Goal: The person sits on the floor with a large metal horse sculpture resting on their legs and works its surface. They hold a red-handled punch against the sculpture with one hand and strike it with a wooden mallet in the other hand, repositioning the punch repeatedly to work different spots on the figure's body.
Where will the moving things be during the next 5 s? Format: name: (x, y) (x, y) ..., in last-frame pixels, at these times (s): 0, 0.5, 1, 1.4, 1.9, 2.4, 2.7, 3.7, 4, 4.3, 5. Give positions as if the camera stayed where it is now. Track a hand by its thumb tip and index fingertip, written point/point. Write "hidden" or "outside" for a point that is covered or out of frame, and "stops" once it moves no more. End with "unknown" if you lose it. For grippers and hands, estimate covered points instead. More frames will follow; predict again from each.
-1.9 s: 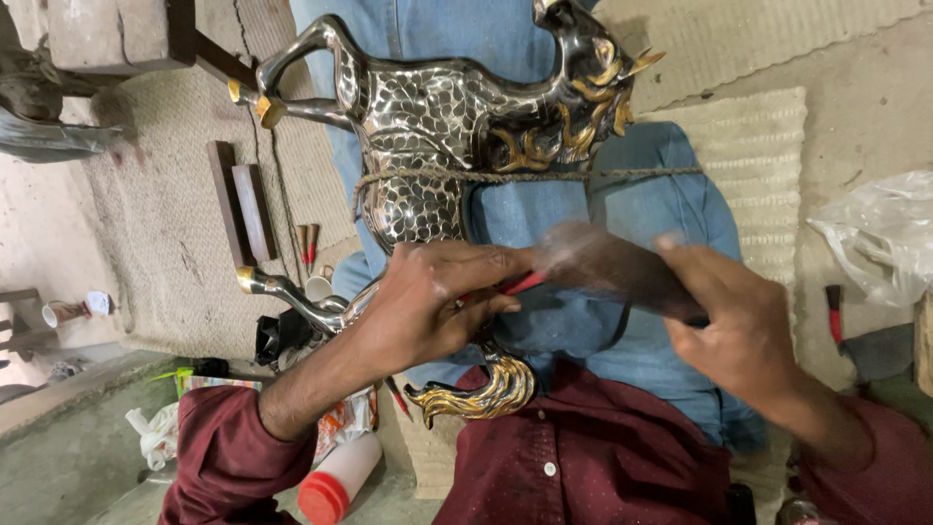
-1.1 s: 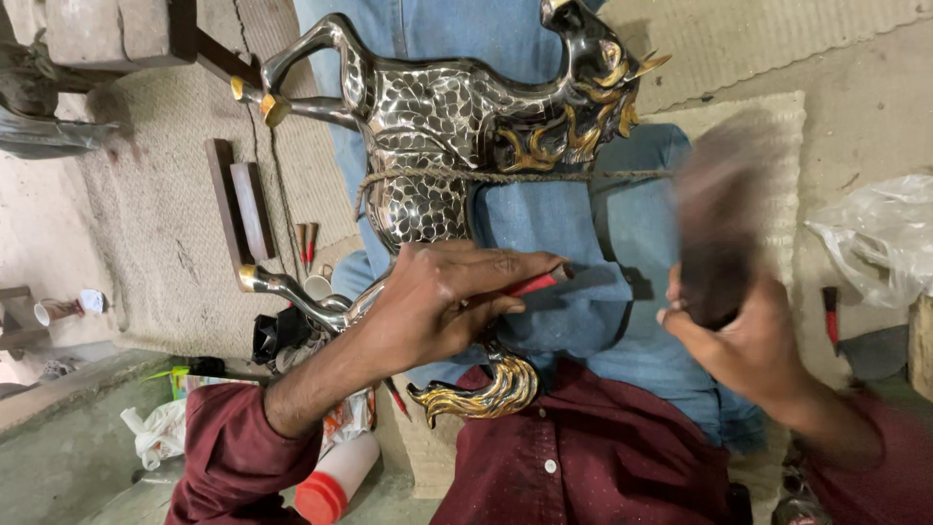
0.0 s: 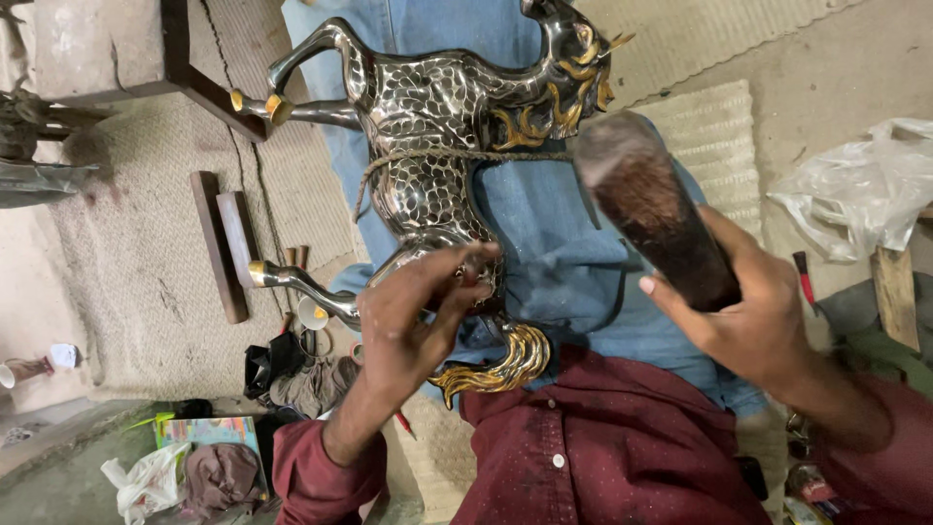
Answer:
dark wooden mallet: (655, 211) (740, 147) (585, 207) (818, 130) (581, 205) (565, 240) (629, 179) (595, 231) (794, 234) (750, 235) (646, 292)
red-handled metal punch: (469, 276) (475, 274) (474, 262) (485, 272) (489, 273) (482, 278) (494, 272) (498, 274) (465, 249) (516, 258) (526, 285)
left hand: (475, 287)/(474, 250) (485, 287)/(477, 250) (484, 281)/(468, 233) (493, 292)/(485, 241) (492, 294)/(484, 260) (494, 291)/(492, 262) (494, 292)/(495, 246) (490, 294)/(496, 245) (477, 275)/(477, 218) (517, 291)/(534, 218) (521, 309)/(565, 257)
right hand: (654, 287)/(691, 211) (665, 281)/(693, 220) (687, 252)/(637, 189) (677, 263)/(696, 208) (657, 257)/(643, 176) (660, 258)/(609, 194) (663, 267)/(634, 174) (686, 273)/(644, 191) (674, 277)/(728, 232) (673, 301)/(707, 279) (682, 312)/(698, 289)

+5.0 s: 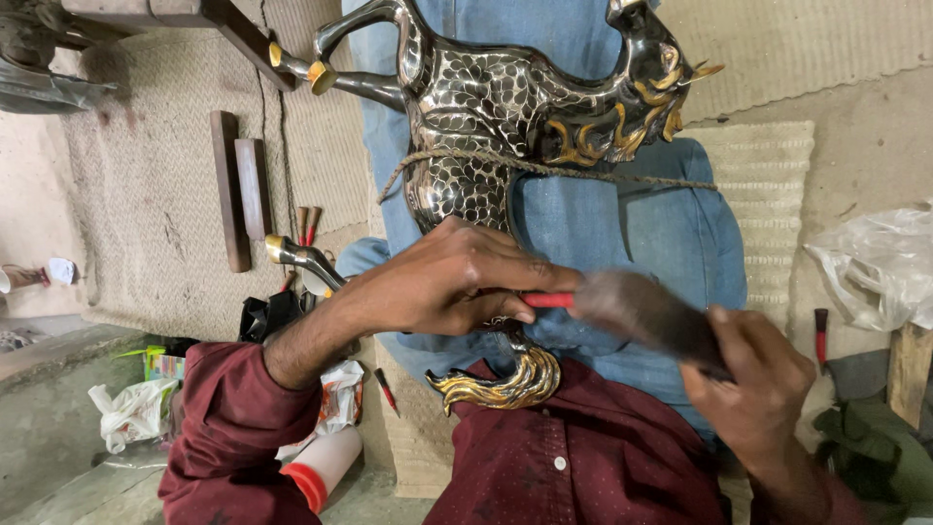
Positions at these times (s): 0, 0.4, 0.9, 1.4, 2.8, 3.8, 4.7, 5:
dark wooden mallet: (656, 318) (767, 303) (812, 361) (738, 291) (655, 305) (764, 303) (731, 296) (794, 279)
red-handled metal punch: (544, 300) (547, 298) (554, 294) (554, 291) (556, 299) (556, 285) (561, 285) (553, 266)
left hand: (533, 322)/(590, 281) (527, 326)/(578, 282) (541, 326)/(591, 273) (546, 324)/(594, 274) (543, 327)/(596, 286) (544, 313)/(602, 266) (544, 308)/(616, 261) (537, 306)/(587, 247)
right hand: (688, 344)/(710, 326) (677, 342)/(729, 297) (713, 342)/(873, 301) (683, 338)/(712, 311) (677, 337)/(689, 310) (666, 342)/(704, 330) (667, 348)/(708, 305) (683, 340)/(752, 298)

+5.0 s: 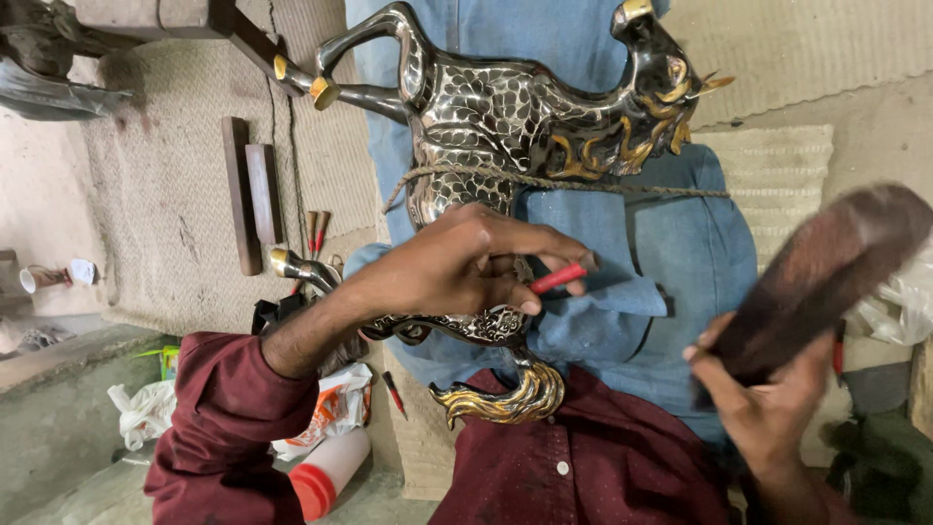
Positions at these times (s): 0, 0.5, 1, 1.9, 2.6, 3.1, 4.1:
dark wooden mallet: (811, 289) (667, 305) (655, 307) (767, 291) (676, 312) (699, 307) (679, 315)
red-handled metal punch: (558, 277) (561, 293) (554, 301) (567, 299) (569, 300) stops
left hand: (542, 318)/(593, 258) (542, 322)/(606, 271) (539, 323)/(591, 287) (547, 325)/(614, 281) (550, 321)/(620, 283) (549, 325)/(612, 286) (549, 321)/(616, 292)
right hand: (694, 349)/(765, 308) (689, 351)/(712, 322) (669, 351)/(687, 305) (675, 350)/(715, 322) (687, 346)/(713, 328) (689, 343)/(723, 307) (693, 345)/(715, 330)

